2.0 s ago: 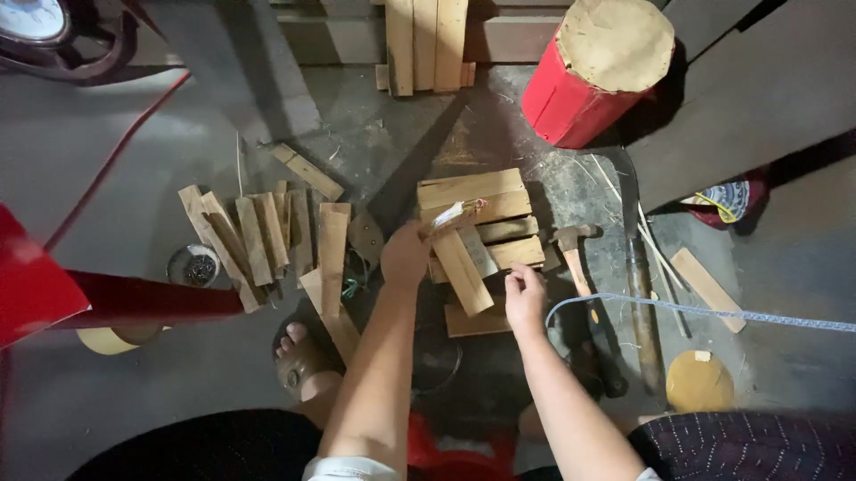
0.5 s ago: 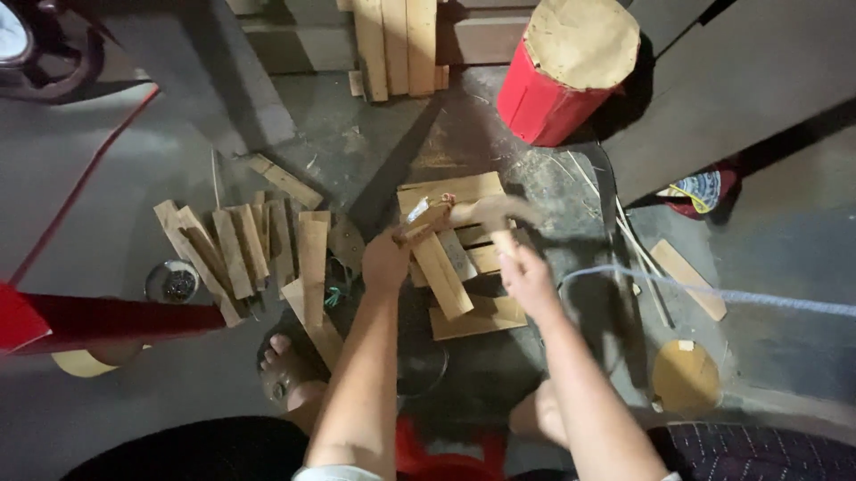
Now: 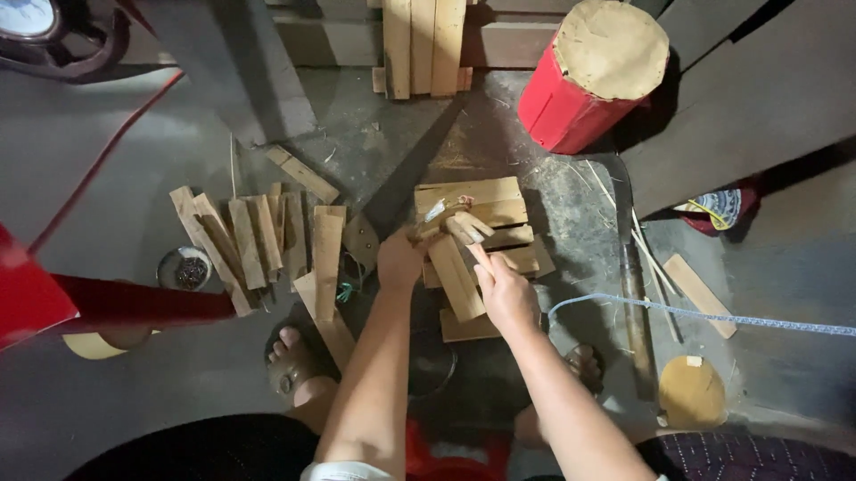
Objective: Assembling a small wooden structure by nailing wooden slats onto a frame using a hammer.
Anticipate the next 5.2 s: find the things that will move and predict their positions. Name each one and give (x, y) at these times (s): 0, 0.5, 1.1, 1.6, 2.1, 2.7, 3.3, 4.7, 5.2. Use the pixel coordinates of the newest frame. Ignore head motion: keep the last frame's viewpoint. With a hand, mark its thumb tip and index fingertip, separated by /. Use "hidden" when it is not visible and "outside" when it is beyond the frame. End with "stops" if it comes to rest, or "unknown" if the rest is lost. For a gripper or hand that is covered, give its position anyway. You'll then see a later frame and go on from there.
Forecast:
claw hammer: (481, 258) (476, 259) (465, 261) (468, 262) (469, 260) (473, 262) (561, 263) (566, 288) (566, 288)
wooden slat with attached round end piece: (452, 269) (451, 271) (451, 271) (451, 272) (451, 271) (452, 271) (452, 270) (462, 229) (463, 231)
left hand: (434, 237)/(414, 233) (433, 238)/(417, 237) (424, 240)/(420, 248) (424, 238)/(416, 235) (431, 237)/(420, 242) (428, 243)/(418, 247) (421, 253)/(397, 226) (400, 212)/(401, 207) (391, 238)/(386, 231)
right hand: (477, 270)/(487, 269) (471, 272)/(481, 268) (463, 274)/(477, 270) (465, 271)/(479, 262) (469, 273)/(484, 267) (467, 272)/(480, 262) (558, 276)/(564, 265) (502, 267)/(465, 268) (459, 278)/(478, 241)

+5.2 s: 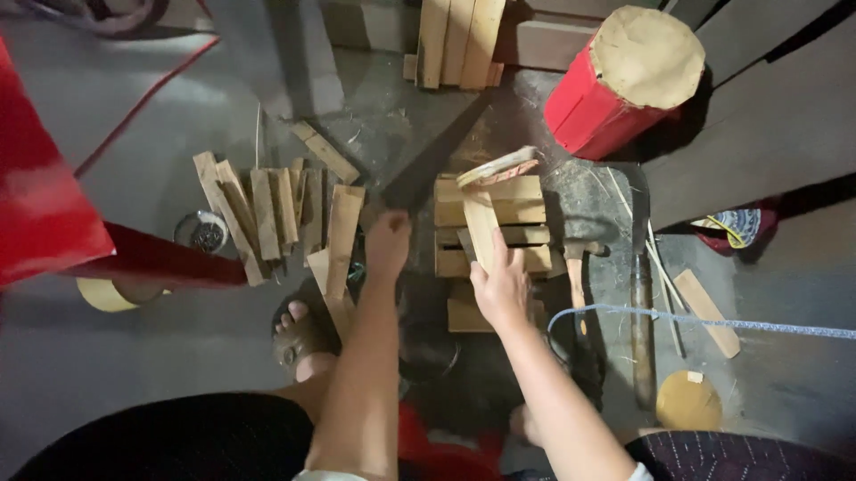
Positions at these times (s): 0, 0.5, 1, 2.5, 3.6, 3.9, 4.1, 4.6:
wooden slat with attached round end piece: (483, 220) (464, 229) stops
small bowl of nails: (202, 232) (202, 232) (202, 232) (202, 232) (205, 231) (205, 234) (203, 227) (289, 191)
left hand: (409, 222)/(404, 215) (405, 319)/(408, 329) (385, 308)/(389, 317) (268, 227)/(247, 228) (247, 236)/(243, 236) (234, 235)/(239, 238) (240, 238)/(241, 233) (299, 215)/(301, 215)
right hand: (475, 267)/(498, 232) (477, 274)/(481, 259) (504, 258)/(509, 250) (447, 275)/(450, 275) (448, 274)/(445, 272) (447, 274)/(444, 273) (445, 271)/(441, 269) (443, 274)/(448, 272)

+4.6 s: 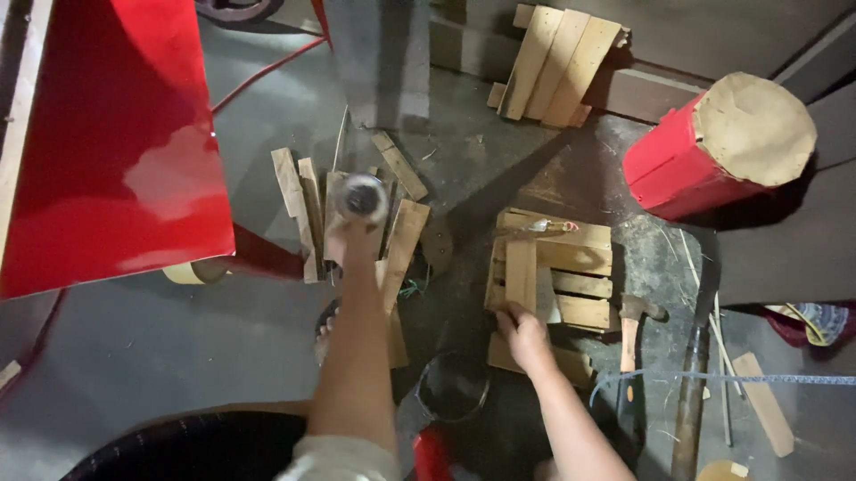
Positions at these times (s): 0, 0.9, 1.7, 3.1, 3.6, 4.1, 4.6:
small bowl of nails: (361, 199) (398, 226) (411, 244) (456, 287) stops
bunch of loose wooden slats: (320, 214) (320, 214) (320, 214) (318, 206) (305, 206) (292, 210) (292, 210)
left hand: (363, 222)/(364, 221) (406, 241)/(400, 238) (392, 254)/(384, 250) (347, 225)/(352, 214) (341, 230)/(340, 212) (372, 226)/(368, 233) (374, 226)/(375, 221)
right hand: (494, 308)/(497, 305) (499, 318)/(502, 315) (503, 319)/(498, 313) (492, 321)/(489, 311) (488, 318)/(481, 316) stops

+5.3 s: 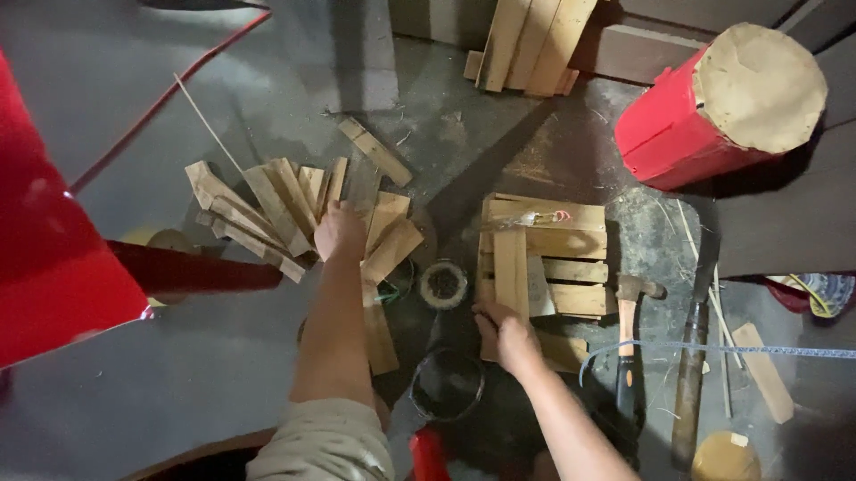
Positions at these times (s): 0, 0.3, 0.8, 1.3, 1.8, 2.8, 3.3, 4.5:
left hand: (354, 220)/(351, 219) (349, 220)/(348, 222) (356, 217)/(351, 219) (367, 212)/(352, 215) (396, 231)/(387, 237) (345, 231)/(339, 218) (342, 232)/(332, 211) (362, 200)/(345, 222)

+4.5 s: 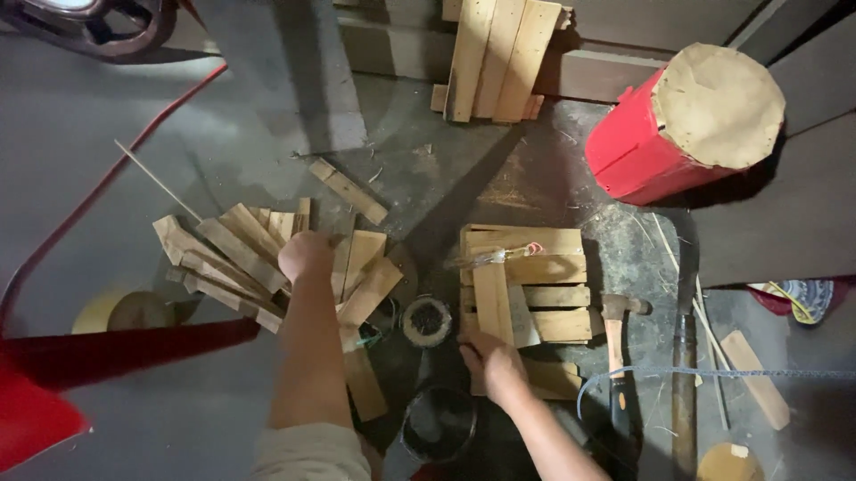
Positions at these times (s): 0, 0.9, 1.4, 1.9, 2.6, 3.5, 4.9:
wooden slat with attached round end piece: (492, 295) (504, 354) (523, 360) stops
small bowl of nails: (427, 322) (427, 322) (427, 322) (423, 308) (519, 314) (498, 326) (440, 352)
narrow wooden strip: (302, 224) (302, 248) stops
left hand: (339, 239)/(323, 263) (414, 298)/(417, 304) (400, 321)/(394, 313) (397, 310)/(391, 301) (490, 301)/(490, 293) (468, 319)/(465, 308) (410, 327)/(404, 325)
right hand: (463, 349)/(460, 343) (468, 338)/(467, 329) (452, 320)/(453, 318) (488, 320)/(485, 319) (531, 322)/(543, 308) (572, 298)/(570, 291) (537, 308)/(539, 302)

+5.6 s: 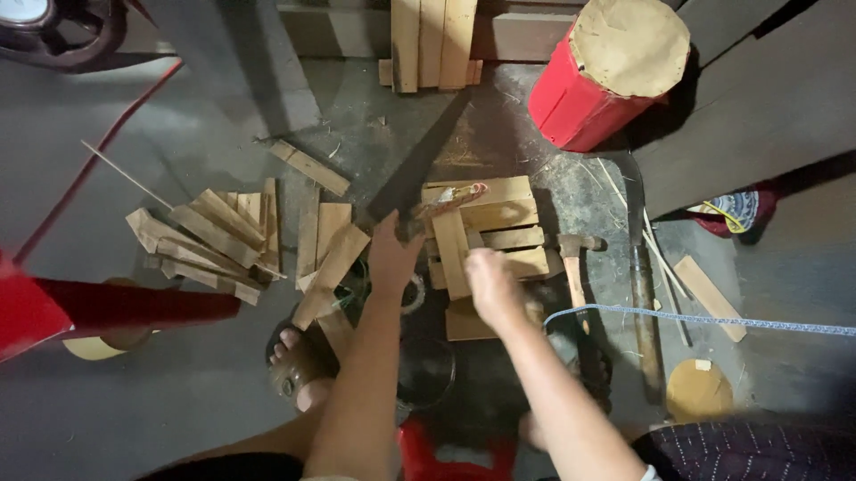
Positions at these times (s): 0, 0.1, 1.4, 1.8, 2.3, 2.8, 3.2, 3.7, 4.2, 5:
claw hammer: (576, 289) (576, 289) (576, 289) (570, 283) (575, 286) (565, 254) (520, 250) (518, 255) stops
wooden slat with attached round end piece: (451, 246) (450, 237) (452, 240) (452, 240) (445, 249) (428, 234) stops
left hand: (416, 236)/(394, 215) (418, 226)/(402, 203) (479, 276)/(480, 273) (453, 297)/(443, 296) (437, 295)/(434, 308) (386, 265)/(380, 266) (377, 243)/(373, 248) (382, 239)/(381, 249) (380, 238)/(380, 244) (379, 242)/(377, 251)
right hand: (473, 269)/(469, 271) (454, 295)/(449, 296) (480, 262)/(484, 263) (544, 296)/(569, 271) (566, 299)/(581, 277) (552, 259)/(548, 260) (513, 263)/(519, 250) (514, 271)/(514, 258) stops

